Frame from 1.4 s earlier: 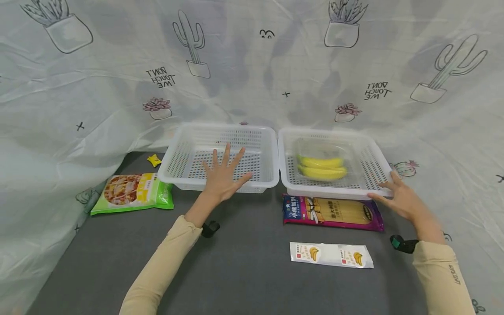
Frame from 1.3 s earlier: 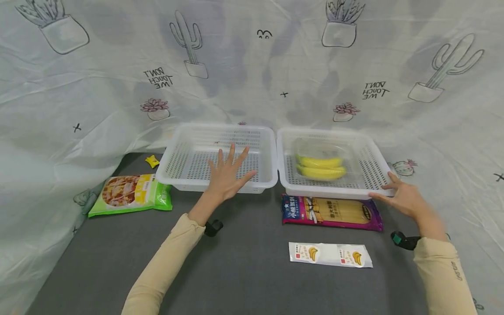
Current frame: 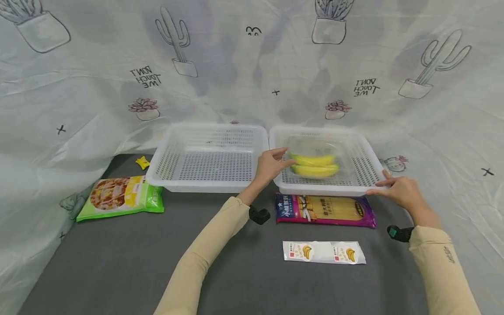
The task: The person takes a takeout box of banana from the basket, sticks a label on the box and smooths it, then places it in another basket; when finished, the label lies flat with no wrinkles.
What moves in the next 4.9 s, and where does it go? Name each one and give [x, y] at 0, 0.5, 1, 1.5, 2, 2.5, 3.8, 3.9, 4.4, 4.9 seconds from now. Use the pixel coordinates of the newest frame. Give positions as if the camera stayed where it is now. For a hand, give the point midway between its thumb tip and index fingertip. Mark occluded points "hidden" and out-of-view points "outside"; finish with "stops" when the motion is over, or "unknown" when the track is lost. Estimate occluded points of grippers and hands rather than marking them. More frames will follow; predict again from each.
left hand: [290, 154] [296, 155] [303, 155] [304, 155] [304, 155] [304, 159] [309, 164] [309, 164] [306, 167] [299, 163]

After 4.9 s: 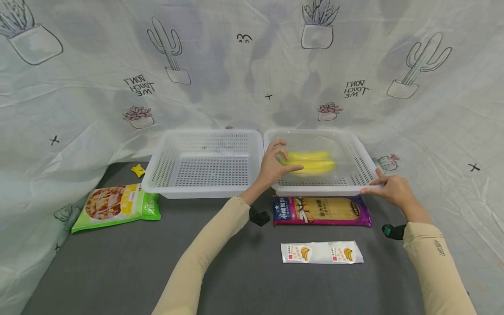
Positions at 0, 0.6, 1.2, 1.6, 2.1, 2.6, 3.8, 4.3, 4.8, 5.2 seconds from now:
clear plastic box of bananas: [311, 157] [309, 156] [307, 158] [308, 161] [312, 169] [307, 186] [279, 234] [260, 235] [240, 235] [224, 234]
left hand: [293, 164] [289, 164] [283, 166] [280, 168] [279, 181] [274, 205] [248, 259] [227, 263] [204, 265] [187, 265]

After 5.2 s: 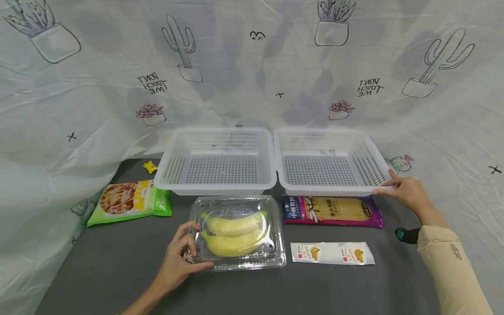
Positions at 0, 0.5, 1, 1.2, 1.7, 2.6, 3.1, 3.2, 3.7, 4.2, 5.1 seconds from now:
clear plastic box of bananas: [236, 232] [225, 230] [222, 225] stops
left hand: [199, 261] [188, 256] [185, 248] [185, 246] [181, 245] [219, 244] [280, 259] [289, 260] [304, 256] [297, 253] [299, 255]
right hand: [379, 191] [379, 191] [379, 191] [380, 191] [379, 186] [368, 221] [344, 240] [342, 243] [328, 250] [323, 252] [313, 251]

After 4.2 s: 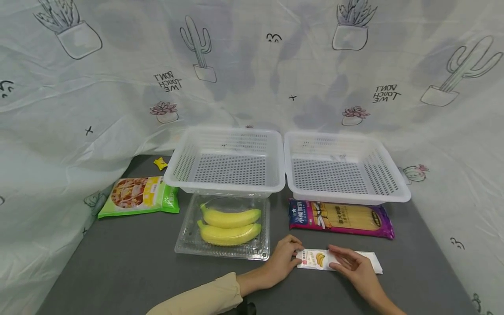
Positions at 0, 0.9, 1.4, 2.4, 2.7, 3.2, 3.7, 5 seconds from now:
white banana label sticker: [315, 259] [315, 259] [315, 259] [315, 259] [315, 259] [318, 258] [328, 244] [289, 212]
left hand: [303, 258] [304, 261] [303, 261] [303, 262] [302, 262] [302, 261] [308, 269] [182, 241]
right hand: [330, 260] [319, 258] [318, 257] [321, 263] [322, 263] [328, 262] [338, 246] [298, 211]

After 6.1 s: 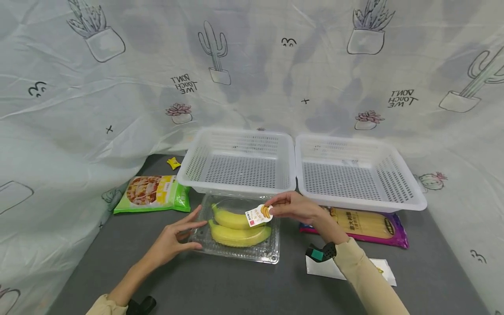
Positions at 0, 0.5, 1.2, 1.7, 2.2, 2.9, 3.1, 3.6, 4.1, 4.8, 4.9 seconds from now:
white banana label sticker: [259, 215] [251, 219] [242, 219] [242, 220] [241, 221] [239, 224] [240, 220] [241, 222] stops
left hand: [200, 237] [200, 240] [200, 240] [199, 240] [200, 240] [200, 240] [200, 239] [194, 226] [191, 183] [187, 187] [187, 187]
right hand: [266, 210] [254, 212] [240, 212] [238, 215] [234, 210] [232, 223] [230, 233] [248, 255] [257, 248] [259, 251] [261, 251]

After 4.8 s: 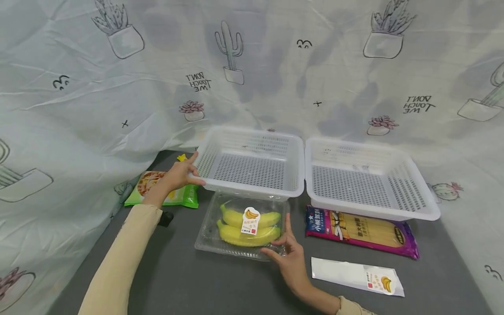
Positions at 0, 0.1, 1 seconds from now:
white banana label sticker: [250, 220] [252, 222] [258, 209]
right hand: [265, 251] [267, 251] [279, 241]

